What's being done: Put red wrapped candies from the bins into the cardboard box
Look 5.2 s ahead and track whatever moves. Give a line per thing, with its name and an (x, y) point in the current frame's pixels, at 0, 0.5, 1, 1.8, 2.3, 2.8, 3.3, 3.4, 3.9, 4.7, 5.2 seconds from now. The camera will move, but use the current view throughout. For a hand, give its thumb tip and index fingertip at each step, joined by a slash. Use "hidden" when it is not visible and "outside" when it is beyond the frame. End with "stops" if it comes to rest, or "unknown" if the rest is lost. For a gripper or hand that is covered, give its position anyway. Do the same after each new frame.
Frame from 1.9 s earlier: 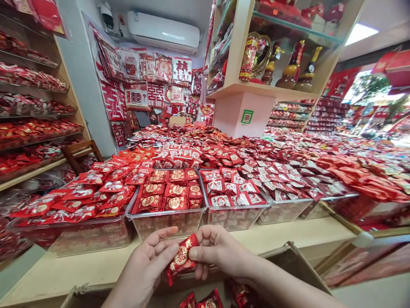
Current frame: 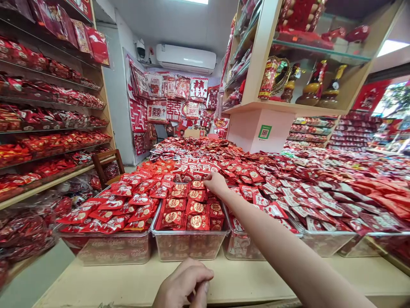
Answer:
red and gold wrapped candy: hidden hidden hidden hidden hidden outside outside outside outside (225, 217) (223, 218)
right hand: (203, 180)/(204, 182) (195, 198)/(192, 190) (202, 198)/(200, 193) outside outside outside outside outside (270, 300)/outside (227, 209)/(220, 206) (223, 214)/(217, 209)

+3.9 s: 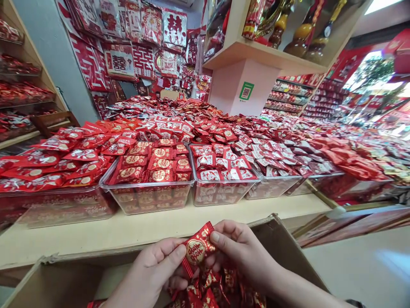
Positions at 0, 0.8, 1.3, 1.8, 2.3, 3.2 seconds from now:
red and gold wrapped candy: (197, 250) (182, 169) (182, 171) stops
left hand: (193, 244)/(200, 246) (188, 254)/(189, 249) (187, 255)/(191, 252) (191, 255)/(195, 252) (189, 257)/(196, 256) (161, 181)/(167, 166)
right hand: (212, 230)/(209, 241) (187, 163)/(180, 161) (184, 169)/(178, 166) (190, 169)/(189, 169) (187, 155)/(183, 156) (182, 163)/(178, 164)

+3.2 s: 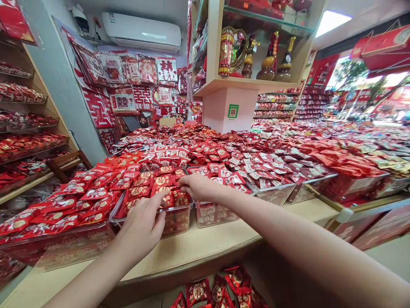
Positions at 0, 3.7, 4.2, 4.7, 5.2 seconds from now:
red and gold wrapped candy: hidden hidden outside (195, 278) (163, 196)
left hand: (164, 210)/(169, 194) outside outside (186, 286)/(188, 290) (169, 266)/(172, 261)
right hand: (181, 190)/(178, 190) outside outside (191, 278)/(195, 281) (162, 192)/(162, 191)

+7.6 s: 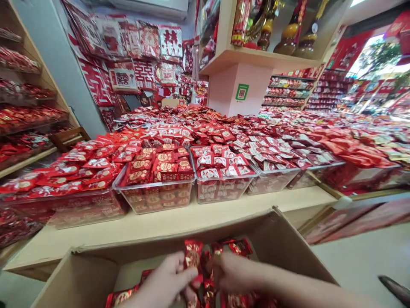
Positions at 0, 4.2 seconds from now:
left hand: (204, 271)/(200, 276) (167, 268)/(167, 264)
right hand: (213, 290)/(203, 281) (204, 269)/(199, 268)

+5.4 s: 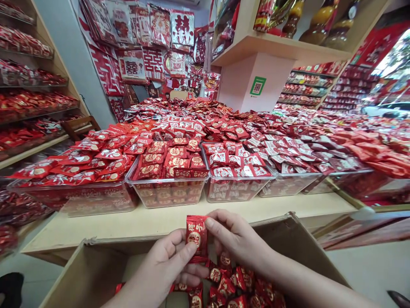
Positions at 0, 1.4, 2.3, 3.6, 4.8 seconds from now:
right hand: (203, 222)/(203, 234) (214, 141)/(216, 131) (180, 134)/(192, 133) (194, 140)/(192, 137) (190, 138)/(189, 136)

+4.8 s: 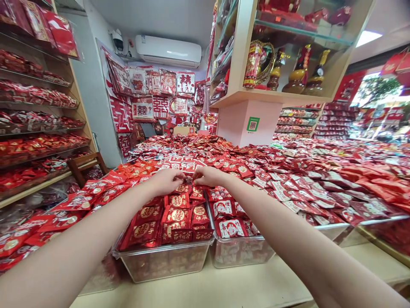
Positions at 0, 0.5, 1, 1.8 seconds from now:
left hand: (186, 183)/(186, 181) (183, 182)/(187, 178) (188, 191)/(186, 191) (175, 211)/(174, 207)
right hand: (195, 182)/(194, 180) (201, 178)/(199, 178) (201, 189)/(203, 191) (183, 197)/(186, 198)

